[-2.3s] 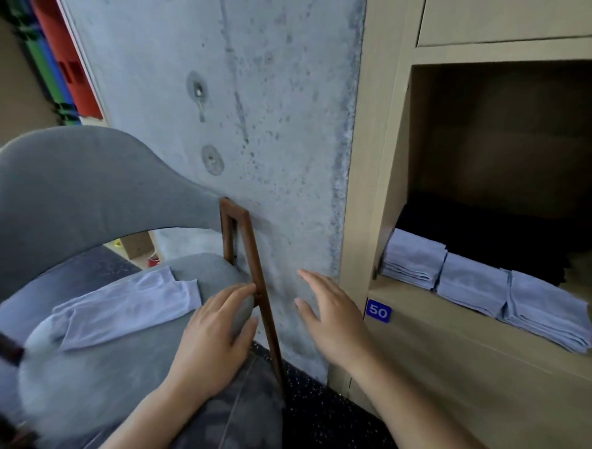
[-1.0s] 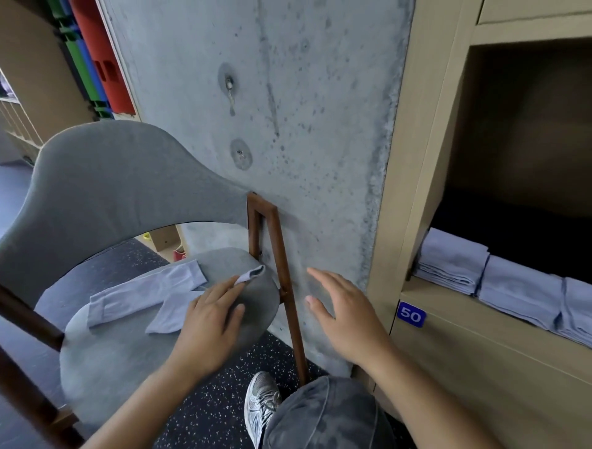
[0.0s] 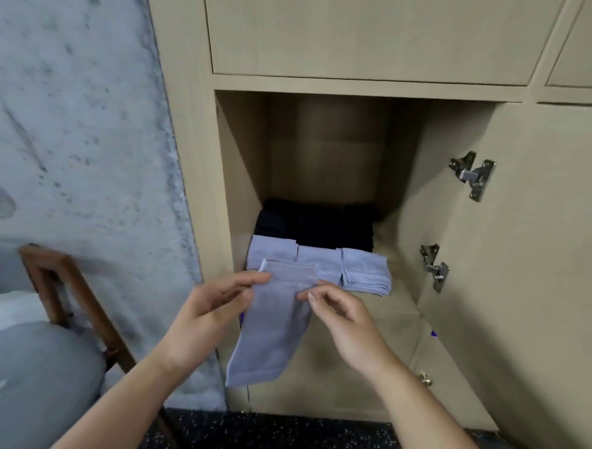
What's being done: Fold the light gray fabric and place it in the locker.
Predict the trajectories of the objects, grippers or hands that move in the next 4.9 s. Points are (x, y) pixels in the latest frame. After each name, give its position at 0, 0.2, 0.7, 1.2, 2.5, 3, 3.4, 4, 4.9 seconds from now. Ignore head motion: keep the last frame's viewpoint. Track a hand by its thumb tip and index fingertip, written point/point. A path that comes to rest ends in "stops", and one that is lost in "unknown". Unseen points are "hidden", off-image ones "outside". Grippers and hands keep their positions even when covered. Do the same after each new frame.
light gray fabric sleeve: (273, 320) (273, 311) (269, 316) (265, 322) (260, 329) (267, 325) (268, 331) (273, 336) (261, 329)
left hand: (250, 294)/(266, 280) (258, 287)/(270, 275) (249, 297)/(261, 292) (247, 300)/(264, 297) (254, 313)/(259, 290) (254, 315)/(255, 300) (251, 307)/(255, 307) (255, 306)/(255, 300) (248, 303)/(253, 289)
right hand: (310, 298)/(301, 304) (316, 295)/(305, 295) (310, 303)/(304, 287) (314, 294)/(305, 281) (302, 315)/(296, 291) (301, 319)/(298, 290) (305, 306)/(300, 304) (309, 299)/(302, 304) (306, 305)/(301, 290)

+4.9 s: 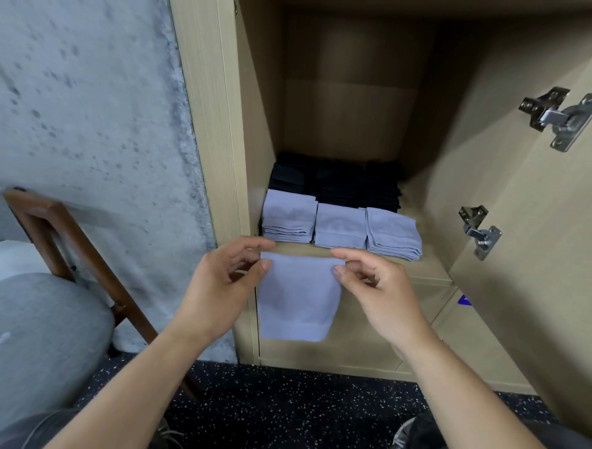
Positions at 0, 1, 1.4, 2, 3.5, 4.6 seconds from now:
light gray fabric sleeve: (297, 296) (327, 291) (317, 272) (341, 230) (337, 228) (346, 220)
left hand: (269, 263)/(276, 248) (299, 276)/(313, 244) (295, 282)/(306, 245) (320, 241)/(316, 208) (293, 251)/(290, 218) (68, 353)/(37, 308)
right hand: (335, 268)/(331, 251) (355, 242)/(346, 250) (352, 248)/(350, 226) (370, 236)/(365, 209) (337, 229)/(337, 213) (114, 305)/(110, 271)

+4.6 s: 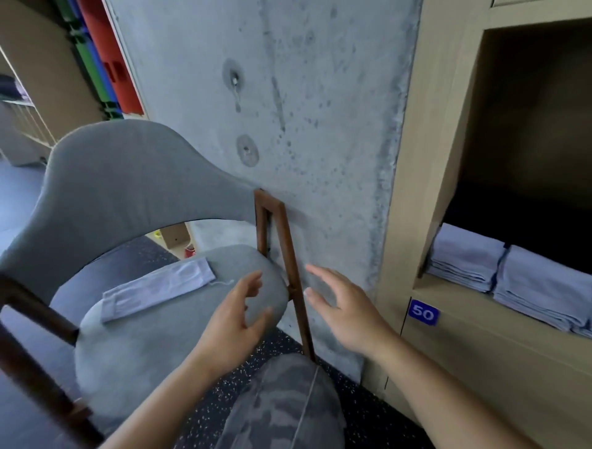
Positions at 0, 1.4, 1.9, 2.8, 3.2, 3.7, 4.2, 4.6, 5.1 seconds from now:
light gray fabric sleeve: (158, 288) (177, 284) (314, 245) (511, 307) (496, 296) (517, 306) (478, 304) (495, 317) (484, 317)
left hand: (270, 309)/(262, 272) (228, 282)/(226, 274) (305, 257)/(311, 236) (441, 267)/(466, 254) (423, 269)/(426, 221) (444, 293)/(475, 282) (432, 273)/(445, 251) (443, 281)/(458, 266) (432, 298)/(445, 280)
right hand: (306, 287)/(306, 262) (291, 286)/(286, 266) (379, 285)/(374, 256) (530, 311)/(510, 292) (524, 306)/(511, 280) (540, 301)/(529, 272) (512, 313)/(497, 285) (521, 313)/(514, 280) (498, 320)/(501, 286)

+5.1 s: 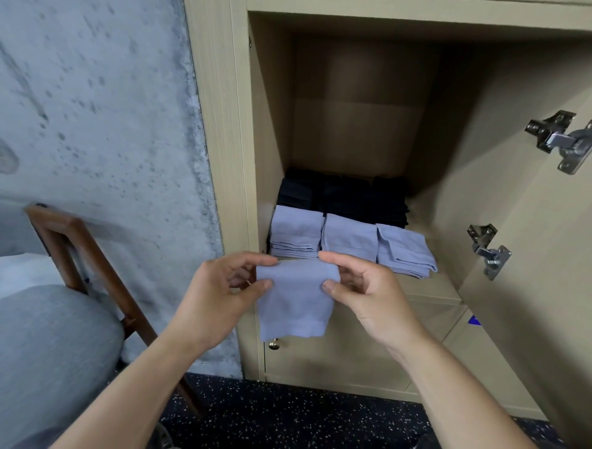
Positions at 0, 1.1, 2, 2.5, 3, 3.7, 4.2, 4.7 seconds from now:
light gray fabric sleeve: (295, 298) (300, 304) (301, 280) (307, 290) (301, 286) (297, 298) (296, 293) (306, 304)
left hand: (269, 284)/(276, 263) (270, 270)/(274, 263) (283, 281)/(289, 238) (271, 271)/(279, 268) (269, 270)/(277, 268) (269, 267)/(274, 261) (269, 275)/(272, 260) (271, 266)/(281, 261)
right hand: (322, 285)/(319, 255) (325, 270)/(319, 266) (340, 266)/(338, 252) (337, 268)/(335, 263) (336, 266)/(332, 263) (331, 274)/(323, 262) (328, 276)/(327, 258) (338, 262)/(333, 260)

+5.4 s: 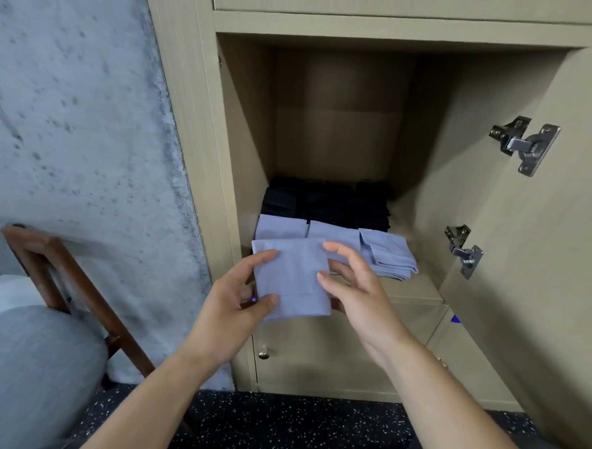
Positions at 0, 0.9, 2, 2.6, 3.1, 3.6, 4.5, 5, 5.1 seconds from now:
light gray fabric sleeve: (291, 278) (351, 199) (334, 240) (332, 244) (332, 244) (332, 244) (332, 244) hidden hidden
wooden locker door: (540, 259) (540, 259) (540, 259) (540, 259) (540, 259) (540, 259) (584, 324) (457, 275) (432, 267)
left hand: (274, 299)/(276, 257) (326, 199)/(343, 182) (325, 242)/(324, 225) (332, 246)/(329, 224) (432, 284)/(431, 227) outside unknown
right hand: (320, 271)/(323, 246) (367, 215)/(370, 192) (337, 243)/(342, 227) (346, 241)/(350, 225) (506, 300)/(491, 242) unknown

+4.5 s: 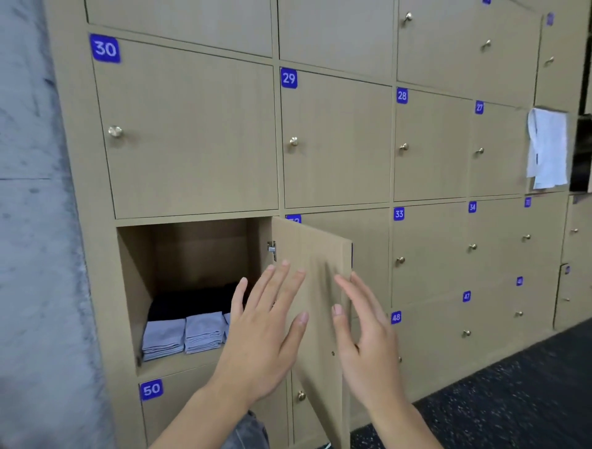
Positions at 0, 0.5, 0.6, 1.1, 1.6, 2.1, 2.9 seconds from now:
wooden locker door: (314, 319) (263, 316) (254, 317) (228, 307) (225, 310) (231, 302) (236, 299)
left hand: (304, 309)/(301, 267) (216, 324)/(222, 281) (191, 330)/(200, 289) (137, 332)/(136, 295) (129, 316)/(122, 284) (135, 299)/(127, 272) (139, 291)/(129, 267)
right hand: (337, 307)/(335, 279) (236, 322)/(239, 283) (206, 327)/(206, 287) (165, 315)/(159, 288) (159, 302)/(157, 283) (162, 297)/(162, 278) (160, 296)/(164, 274)

